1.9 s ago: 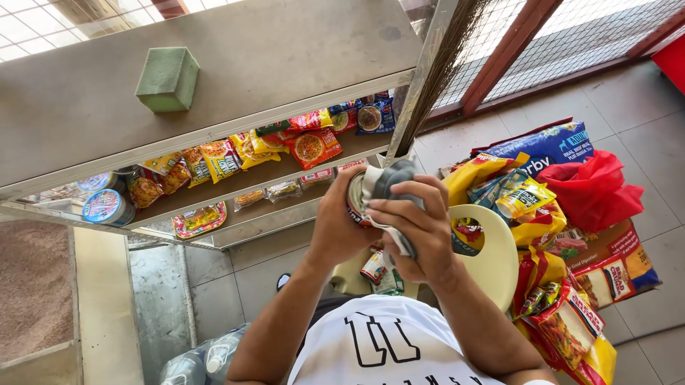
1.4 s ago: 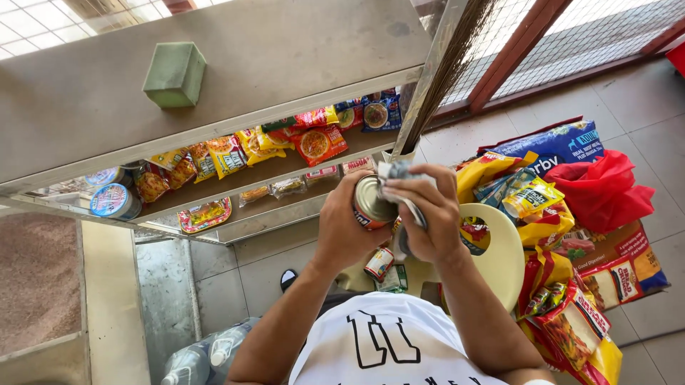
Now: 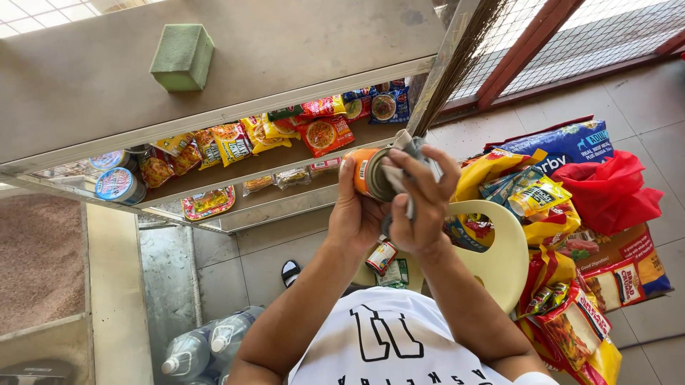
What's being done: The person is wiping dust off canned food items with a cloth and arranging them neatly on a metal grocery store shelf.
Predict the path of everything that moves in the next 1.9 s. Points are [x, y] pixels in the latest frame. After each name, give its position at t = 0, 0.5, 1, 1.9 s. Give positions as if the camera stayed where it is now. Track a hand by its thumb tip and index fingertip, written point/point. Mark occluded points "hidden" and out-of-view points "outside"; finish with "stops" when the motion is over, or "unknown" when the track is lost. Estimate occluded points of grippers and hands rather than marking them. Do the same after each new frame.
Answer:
orange-labeled food can: [369, 173] [349, 165] [356, 166] [352, 172]
gray wiping cloth: [409, 171] [384, 169] [409, 183] [390, 180]
left hand: [346, 161]/[377, 166] [328, 156]/[358, 157] stops
right hand: [397, 196]/[379, 163] [374, 202]/[357, 171] [430, 174]/[408, 161] [385, 218]/[369, 207]

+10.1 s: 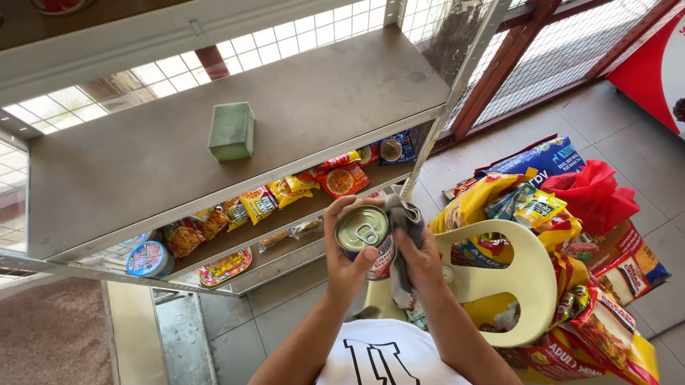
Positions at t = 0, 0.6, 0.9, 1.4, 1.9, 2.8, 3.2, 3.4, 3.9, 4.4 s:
gray wiping cloth: [405, 235] [402, 240] [437, 235] [416, 221] [403, 232] [467, 195] [464, 185] [479, 184] [501, 176] [473, 184]
blue corned beef can: [365, 240] [377, 232] [383, 236] [389, 235] [380, 214] [432, 212] [449, 218] [463, 213] [466, 218] [386, 193]
left hand: [380, 255]/[354, 197] [375, 231]/[379, 208] [381, 224]/[382, 213] [407, 227]/[402, 209] [380, 210]/[382, 195] [440, 233]/[421, 184] [458, 229]/[433, 198] [471, 220]/[451, 191] [448, 221]/[459, 195] [353, 177]/[383, 178]
right hand: [399, 232]/[392, 226] [356, 273]/[382, 233] [446, 215]/[453, 213] [391, 247]/[428, 192] [381, 272]/[425, 189] [441, 231]/[449, 191] [451, 210]/[459, 204] [479, 223]/[456, 191] [494, 190]/[488, 199] [482, 181]/[458, 167]

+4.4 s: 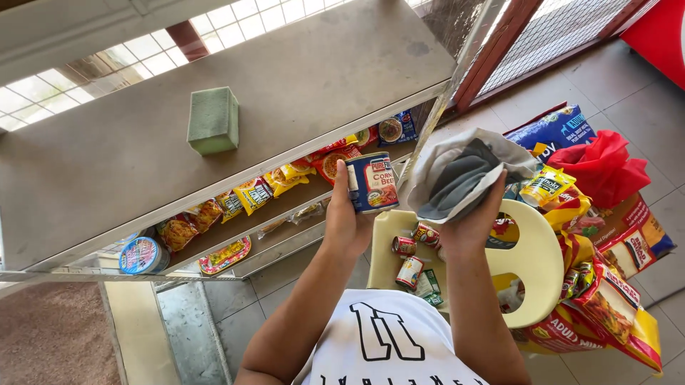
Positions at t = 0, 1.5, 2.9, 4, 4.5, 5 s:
gray wiping cloth: [462, 174] [453, 151] [467, 170] [445, 180] [447, 189] [418, 191]
blue corned beef can: [371, 183] [399, 202] [387, 188] [402, 212] [397, 190] [391, 205]
left hand: [335, 167]/[369, 167] [379, 174]/[408, 181] [361, 162]/[384, 174] [385, 177]/[403, 191] [376, 163]/[394, 174] [391, 171]/[402, 182]
right hand: [471, 171]/[448, 155] [466, 167]/[459, 150] [497, 169]/[478, 157] [418, 184]/[443, 165] [439, 205]/[452, 191] [386, 221]/[419, 163]

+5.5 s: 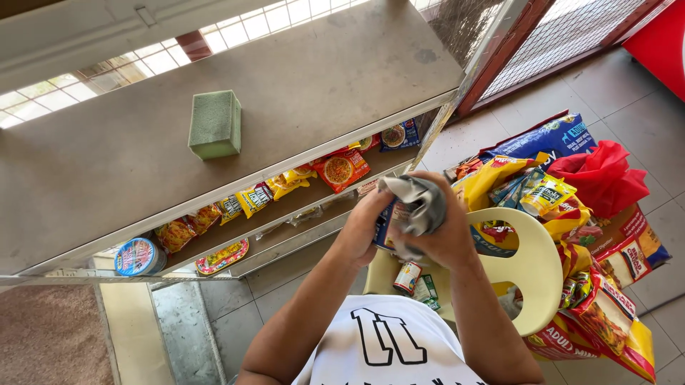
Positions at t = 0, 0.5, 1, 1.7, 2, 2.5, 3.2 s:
gray wiping cloth: [415, 206] [453, 182] [419, 210] [464, 176] [445, 193] [417, 211] [412, 214]
blue corned beef can: [389, 224] [381, 197] [395, 214] [398, 226] [386, 206] [390, 217] [385, 220]
left hand: [389, 184]/[400, 190] [357, 172]/[374, 183] [382, 182]/[404, 198] [394, 204]/[402, 205] [364, 177]/[387, 187] [380, 180]/[401, 192] [396, 203]/[398, 195]
right hand: [384, 234]/[408, 180] [463, 186]/[474, 164] [381, 251]/[414, 176] [441, 182]/[461, 177] [430, 208]/[447, 189] [379, 253]/[423, 175] [384, 253]/[403, 184]

